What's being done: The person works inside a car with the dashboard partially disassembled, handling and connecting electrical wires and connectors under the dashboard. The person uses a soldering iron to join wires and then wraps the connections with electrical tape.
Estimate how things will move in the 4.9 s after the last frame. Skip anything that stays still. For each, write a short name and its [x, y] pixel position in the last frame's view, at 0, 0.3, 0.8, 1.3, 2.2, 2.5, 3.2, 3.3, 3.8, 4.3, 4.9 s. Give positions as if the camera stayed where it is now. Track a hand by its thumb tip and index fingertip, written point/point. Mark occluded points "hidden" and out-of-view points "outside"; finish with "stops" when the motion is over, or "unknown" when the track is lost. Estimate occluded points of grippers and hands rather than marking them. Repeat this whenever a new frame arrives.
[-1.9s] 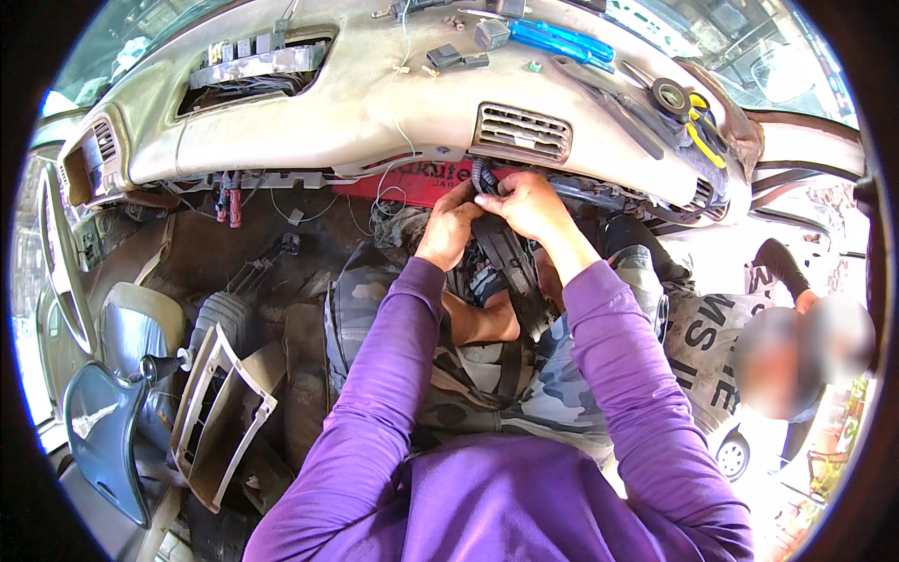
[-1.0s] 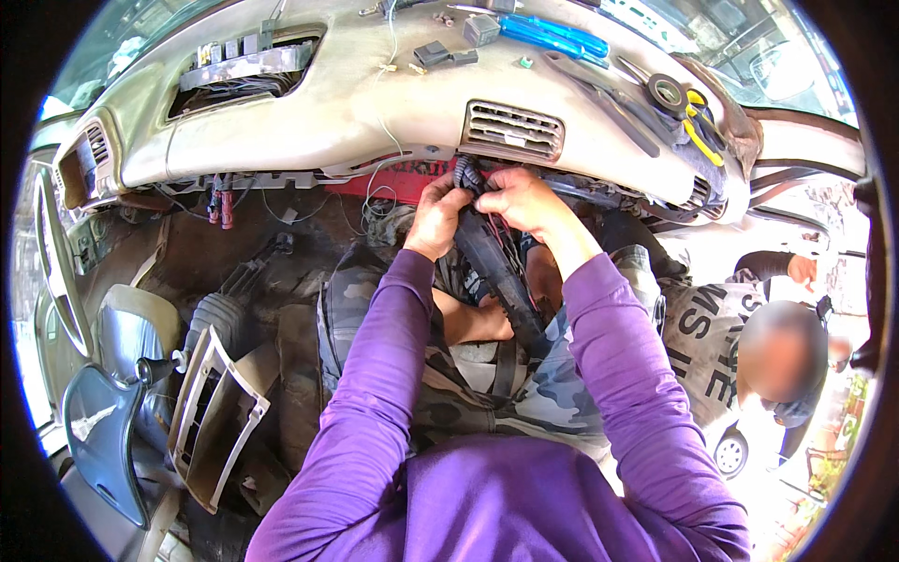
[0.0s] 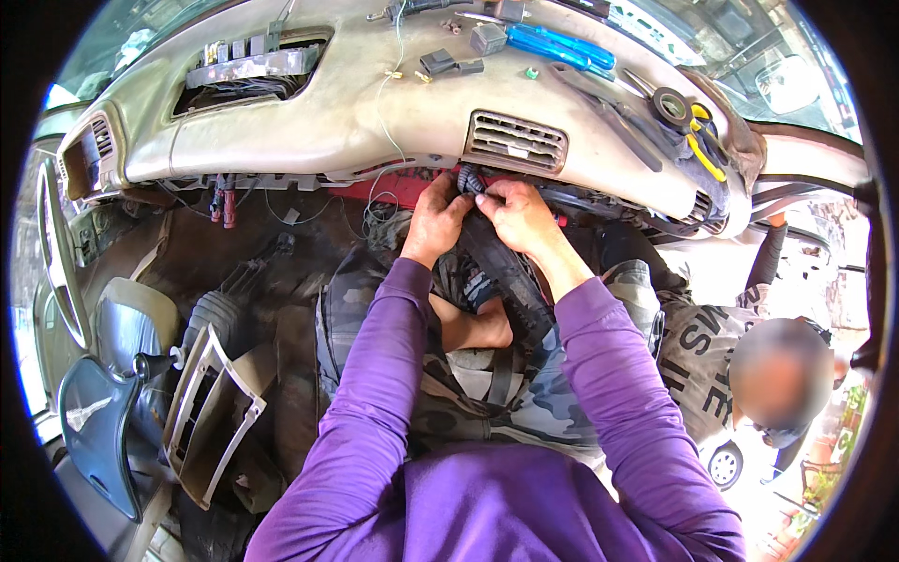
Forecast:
black wiring harness bundle: [496, 259] [474, 264] [486, 263] [488, 257] [469, 254] [468, 255] [482, 257] [476, 257] [467, 256] [475, 258] [477, 257]
left hand: [468, 199]/[472, 188] [450, 190]/[460, 179] [439, 175]/[453, 171] [453, 202]/[458, 190] [410, 191]/[416, 189] [433, 200]/[440, 200] [437, 189]/[453, 187] [436, 188]/[447, 185] [445, 203]/[450, 201] [440, 180]/[459, 180] [455, 208]/[461, 208]
right hand: [478, 202]/[482, 198] [471, 218]/[476, 212] [484, 193]/[492, 189] [486, 190]/[490, 181] [471, 207]/[479, 194] [465, 195]/[466, 187] [482, 199]/[480, 194] [487, 194]/[491, 184] [485, 200]/[477, 184] [487, 219]/[493, 219] [479, 206]/[477, 181]

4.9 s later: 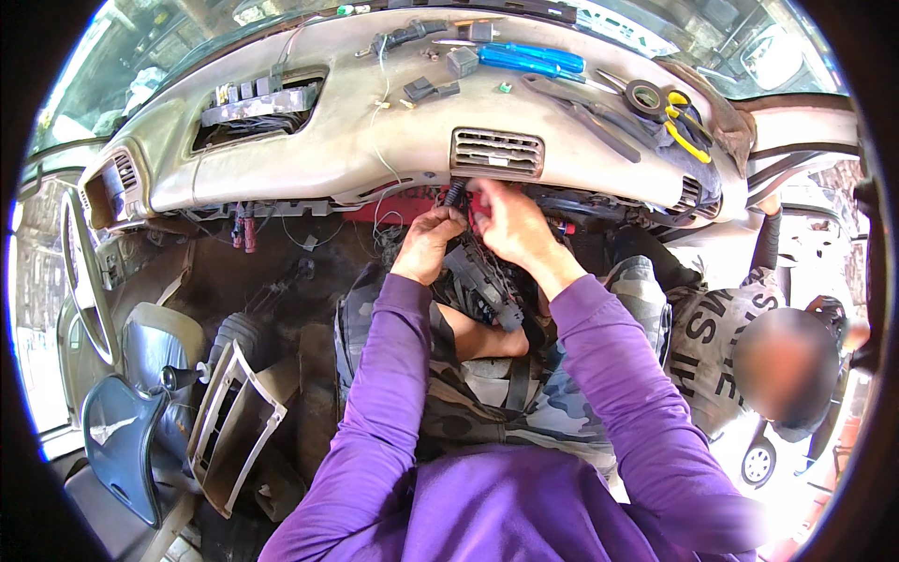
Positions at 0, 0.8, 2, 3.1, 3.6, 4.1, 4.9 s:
strip of black electrical tape: hidden hidden [479, 209] [474, 215] [476, 219] [485, 217] [514, 211]
left hand: [456, 222]/[461, 222] [440, 196]/[459, 196] [435, 200]/[445, 202] [452, 223]/[456, 221] [441, 216]/[441, 203] [438, 195]/[453, 194] [435, 201]/[450, 197]
right hand: [478, 218]/[474, 195] [485, 222]/[489, 222] [493, 216]/[495, 222] [486, 187]/[476, 197] [492, 183]/[483, 184] [494, 221]/[508, 225] [557, 228]/[570, 211]

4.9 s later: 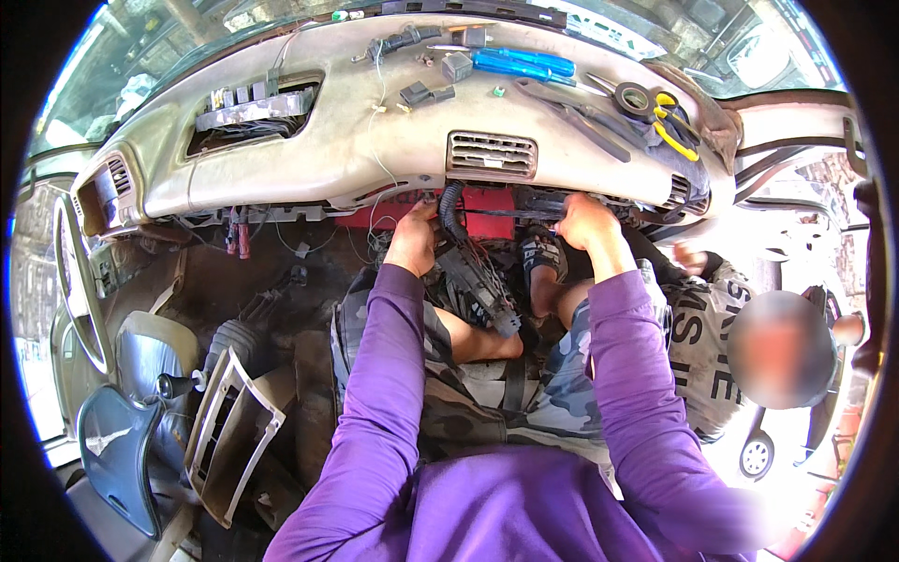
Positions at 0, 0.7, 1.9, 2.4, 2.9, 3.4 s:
strip of black electrical tape: [508, 214] hidden hidden [507, 303] hidden hidden
left hand: [430, 204]/[445, 201] [460, 234]/[461, 235] [457, 185]/[463, 186] [439, 194]/[451, 191] [450, 219]/[447, 207] [437, 208]/[444, 207]
right hand: [551, 230]/[563, 213] [453, 194]/[463, 190] [457, 223]/[463, 225] [540, 334]/[551, 336] [502, 258]/[506, 229] [455, 229]/[475, 213]

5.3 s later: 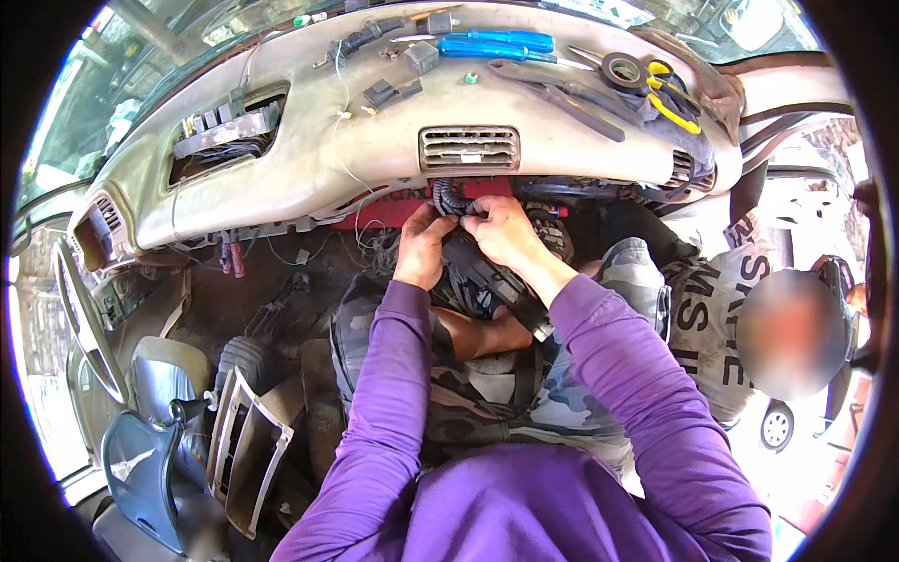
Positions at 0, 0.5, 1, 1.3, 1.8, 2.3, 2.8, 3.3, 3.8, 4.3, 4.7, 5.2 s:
left hand: [455, 218]/[453, 202] [460, 219]/[447, 189] [411, 212]/[410, 200] [449, 205]/[440, 199] [451, 209]/[436, 194] [425, 205]/[415, 195] [445, 218]/[427, 199] [429, 211]/[426, 209] [446, 226]/[436, 211] [420, 211]/[424, 212] [445, 217]/[449, 203] [443, 211]/[436, 204]
right hand: [465, 221]/[468, 219] [461, 218]/[463, 223] [460, 193]/[466, 197] [462, 206]/[469, 211] [462, 202]/[466, 215] [457, 205]/[464, 219] [464, 220]/[464, 216] [462, 226]/[465, 214] [467, 225]/[471, 209] [462, 224]/[461, 216] [455, 213]/[455, 219] [454, 214]/[453, 217]

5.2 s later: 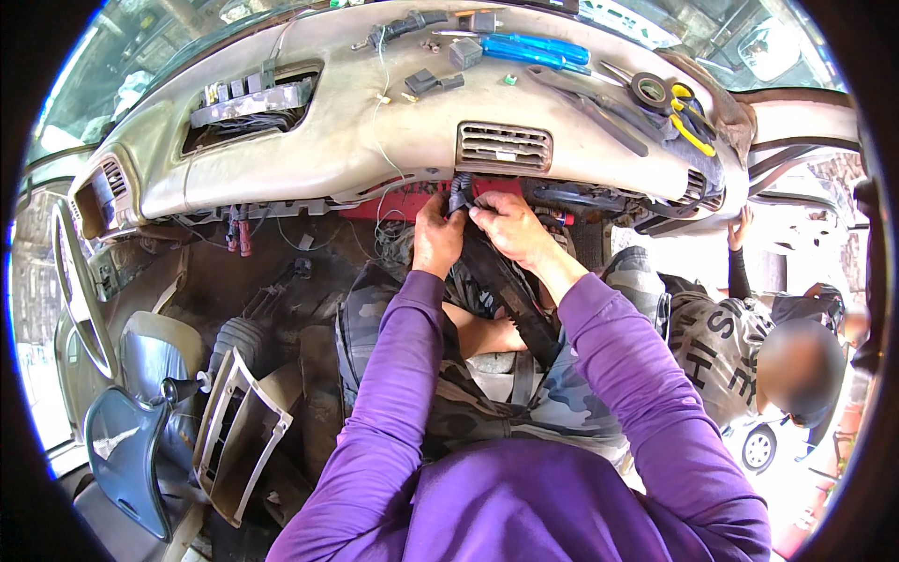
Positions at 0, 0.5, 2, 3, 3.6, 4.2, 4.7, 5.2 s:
left hand: [462, 208]/[455, 201] [465, 213]/[460, 201] [451, 199]/[463, 206] [450, 198]/[462, 201] [445, 208]/[458, 207] [445, 212]/[459, 213] [454, 214]/[470, 214] [475, 232]/[472, 228]
right hand: [473, 212]/[471, 215] [480, 218]/[476, 206] [474, 201]/[476, 187] [484, 199]/[487, 183] [506, 178]/[504, 178] [484, 208]/[491, 207] [498, 198]/[504, 198] [506, 267]/[511, 258]

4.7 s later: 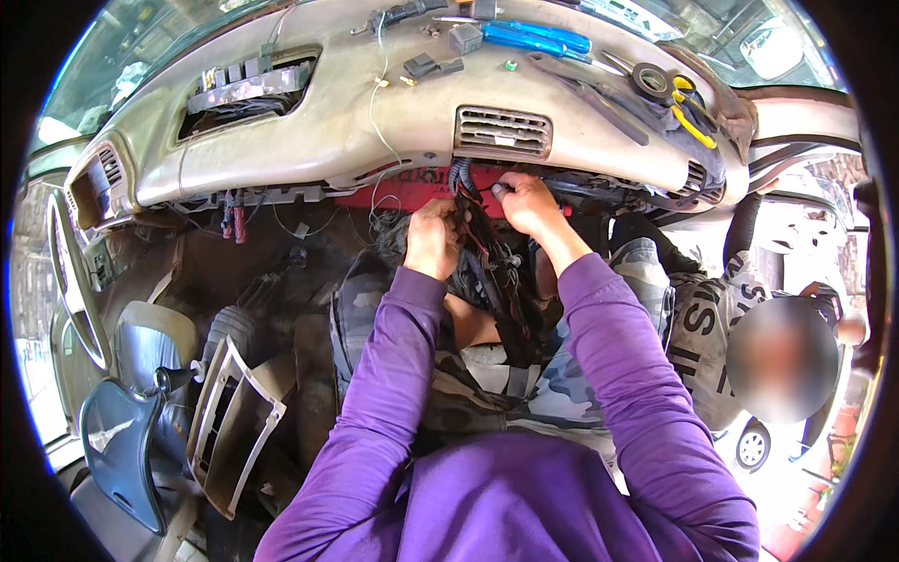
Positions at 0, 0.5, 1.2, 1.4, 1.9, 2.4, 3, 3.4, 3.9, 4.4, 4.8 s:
black wiring harness bundle: [489, 256] [482, 263] [488, 264] [490, 265] [491, 265] [489, 269] [479, 280] [476, 273] [480, 271] stops
left hand: [449, 201]/[465, 202] [470, 220]/[467, 216] [466, 219]/[465, 214] [436, 206]/[449, 209] [431, 205]/[448, 210] [427, 201]/[446, 211] [460, 244]/[458, 218] [457, 229]/[460, 223] [470, 229]/[464, 222] [460, 231]/[458, 215] [465, 230]/[460, 212]
right hand: [494, 186]/[500, 186] [502, 255]/[506, 246] [479, 192]/[481, 191] [487, 185]/[494, 189] [492, 194]/[496, 195] [493, 250]/[482, 240] [477, 273]/[464, 248] [487, 219]/[481, 208] [465, 216]/[463, 215] [479, 212]/[480, 206] [468, 220]/[469, 220]

